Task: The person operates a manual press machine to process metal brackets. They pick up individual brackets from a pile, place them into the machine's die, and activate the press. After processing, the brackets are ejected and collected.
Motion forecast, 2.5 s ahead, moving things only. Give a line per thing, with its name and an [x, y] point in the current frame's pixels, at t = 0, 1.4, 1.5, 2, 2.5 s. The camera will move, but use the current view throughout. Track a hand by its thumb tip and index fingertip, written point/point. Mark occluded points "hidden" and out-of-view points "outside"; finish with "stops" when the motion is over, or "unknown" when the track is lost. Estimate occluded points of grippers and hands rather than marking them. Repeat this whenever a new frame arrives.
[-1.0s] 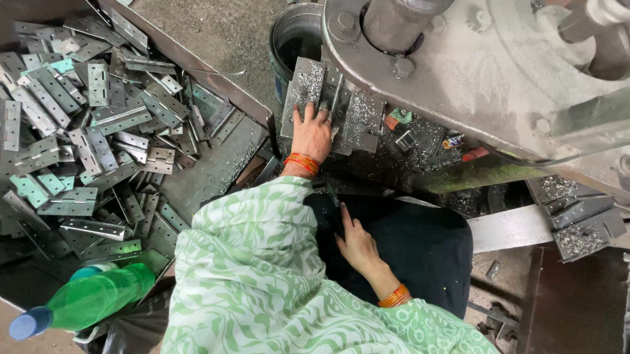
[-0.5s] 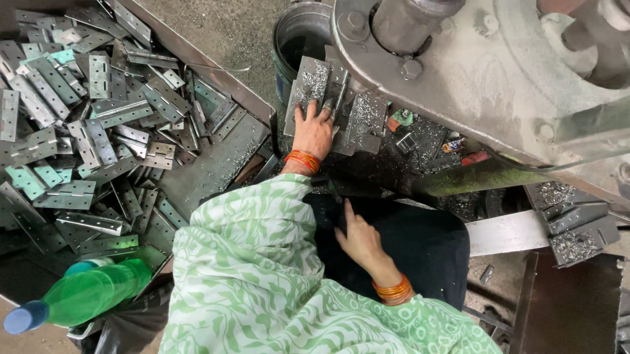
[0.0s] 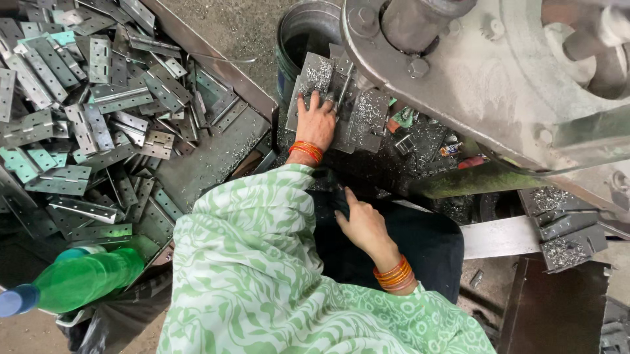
dark metal hinge bracket: [332, 181] [330, 186] [330, 183] [334, 177] [328, 119]
left hand: [332, 117]/[333, 106] [324, 134]/[326, 122] [322, 144]/[325, 132] [318, 147]/[324, 134] [297, 113]/[297, 108]
right hand: [338, 218]/[350, 190] [335, 215]/[348, 187] [336, 212]/[349, 185] [334, 212]/[348, 189] [340, 146]/[356, 128]

